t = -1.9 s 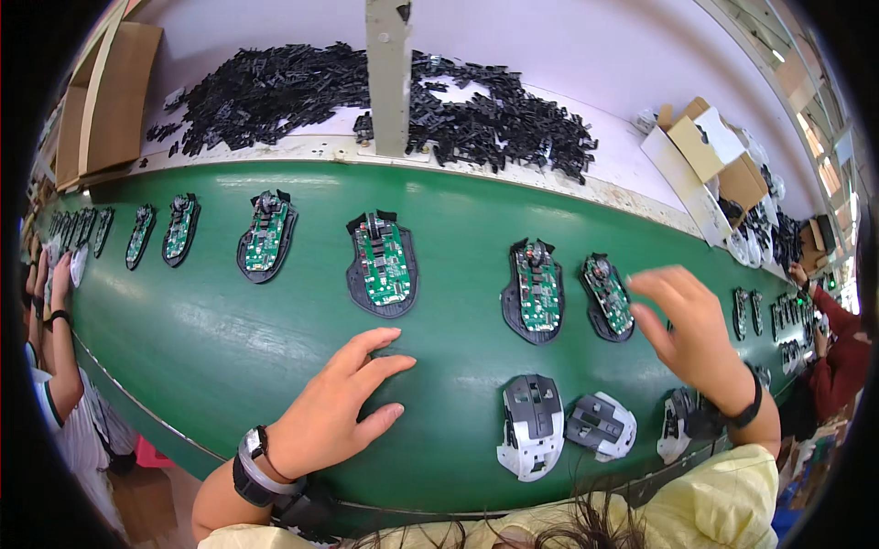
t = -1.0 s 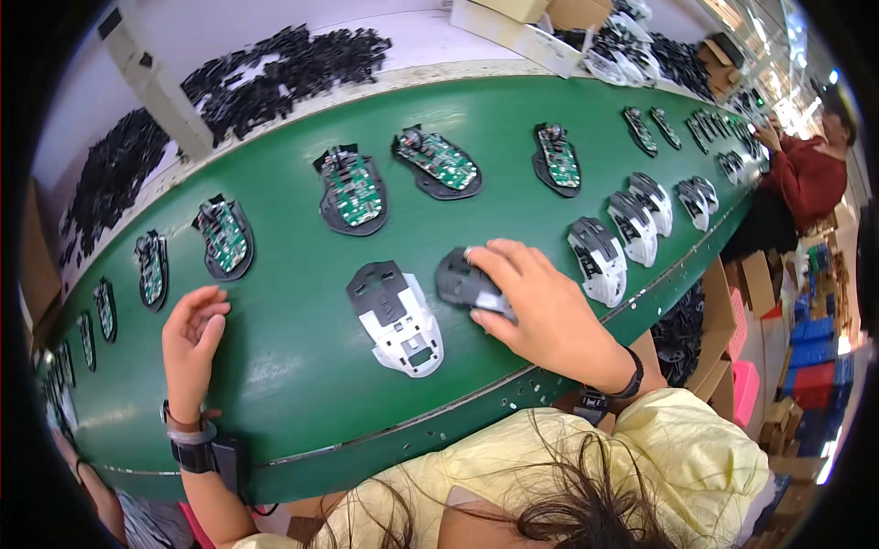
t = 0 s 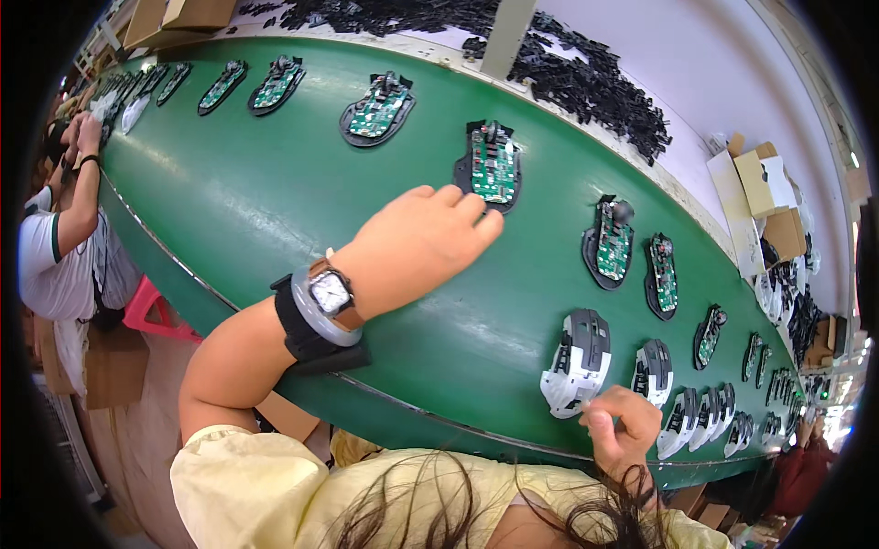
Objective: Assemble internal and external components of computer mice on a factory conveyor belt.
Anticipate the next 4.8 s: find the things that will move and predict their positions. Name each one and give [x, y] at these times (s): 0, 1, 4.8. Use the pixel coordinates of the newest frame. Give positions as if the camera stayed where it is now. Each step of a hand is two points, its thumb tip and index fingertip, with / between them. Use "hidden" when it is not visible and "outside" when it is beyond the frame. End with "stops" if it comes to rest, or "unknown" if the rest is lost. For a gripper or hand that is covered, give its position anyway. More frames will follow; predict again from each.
left hand: [454, 236]/[482, 217] [458, 309]/[481, 299] [331, 114]/[337, 92]

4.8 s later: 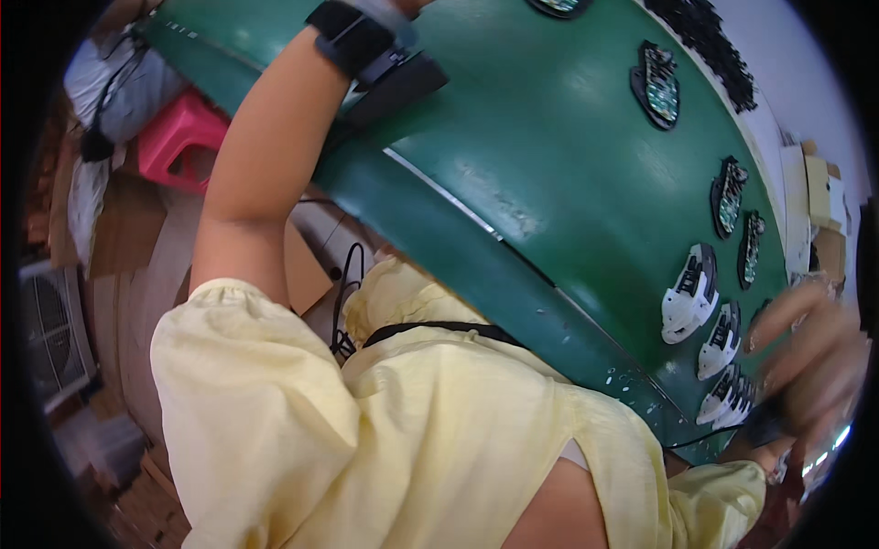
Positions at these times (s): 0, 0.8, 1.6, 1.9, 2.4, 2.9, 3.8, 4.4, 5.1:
left hand: outside outside outside outside [447, 8]/outside [445, 8]/outside outside outside [473, 29]/[479, 18]

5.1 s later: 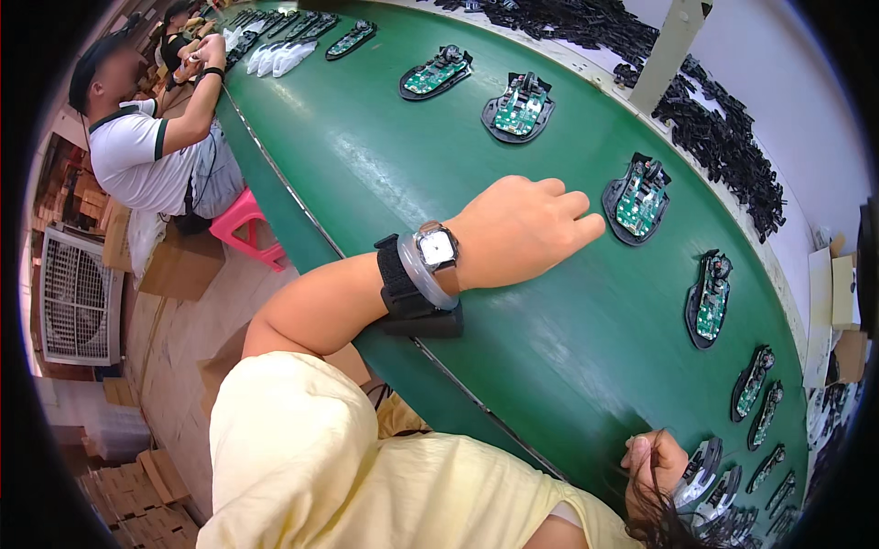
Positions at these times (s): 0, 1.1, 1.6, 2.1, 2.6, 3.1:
left hand: [568, 236]/[576, 228] [441, 65]/[455, 67] [419, 67]/[432, 71] [425, 75]/[442, 72] stops
right hand: [637, 438]/[633, 455] [653, 422]/[644, 434] [654, 420]/[645, 429] [655, 410]/[643, 432] [652, 410]/[637, 433] [636, 409]/[629, 436]

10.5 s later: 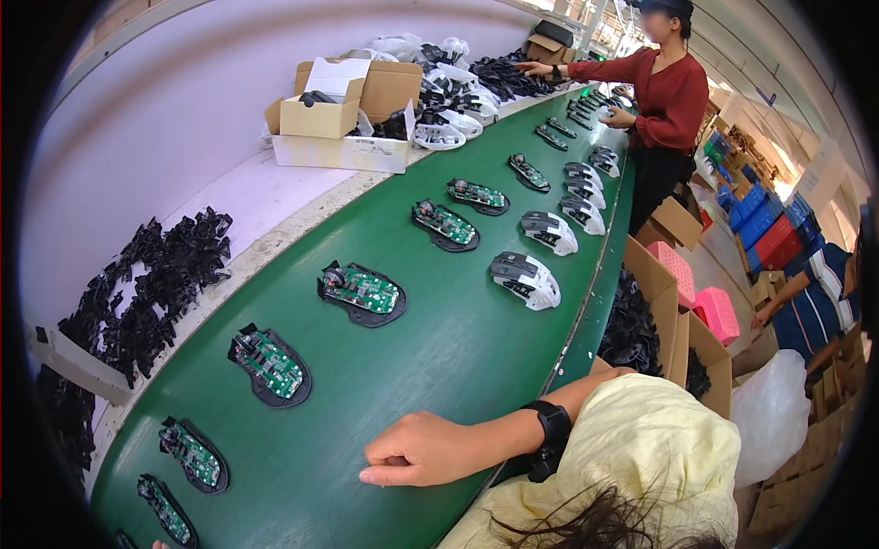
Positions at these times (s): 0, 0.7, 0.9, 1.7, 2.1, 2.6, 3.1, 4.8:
right hand: [365, 477]/[403, 469] [360, 483]/[397, 475] [359, 486]/[394, 481] [352, 493]/[388, 485] [347, 497]/[385, 490] unknown

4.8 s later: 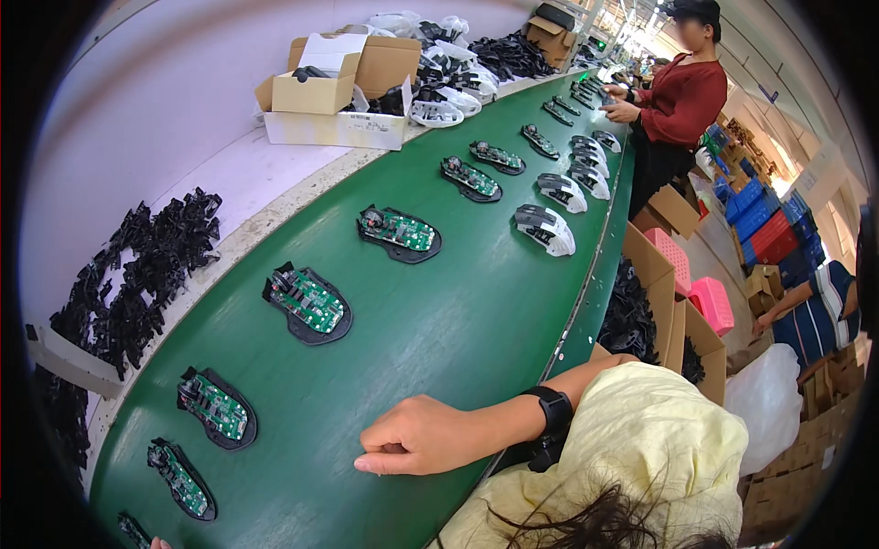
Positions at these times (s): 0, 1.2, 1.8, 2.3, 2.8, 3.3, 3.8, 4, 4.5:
right hand: [363, 465]/[399, 457] [352, 470]/[387, 465] [350, 461]/[384, 455] [381, 409]/[410, 414] [383, 405]/[414, 409] [385, 410]/[417, 412] [387, 409]/[414, 410] [374, 432]/[395, 422] [372, 415]/[404, 411]

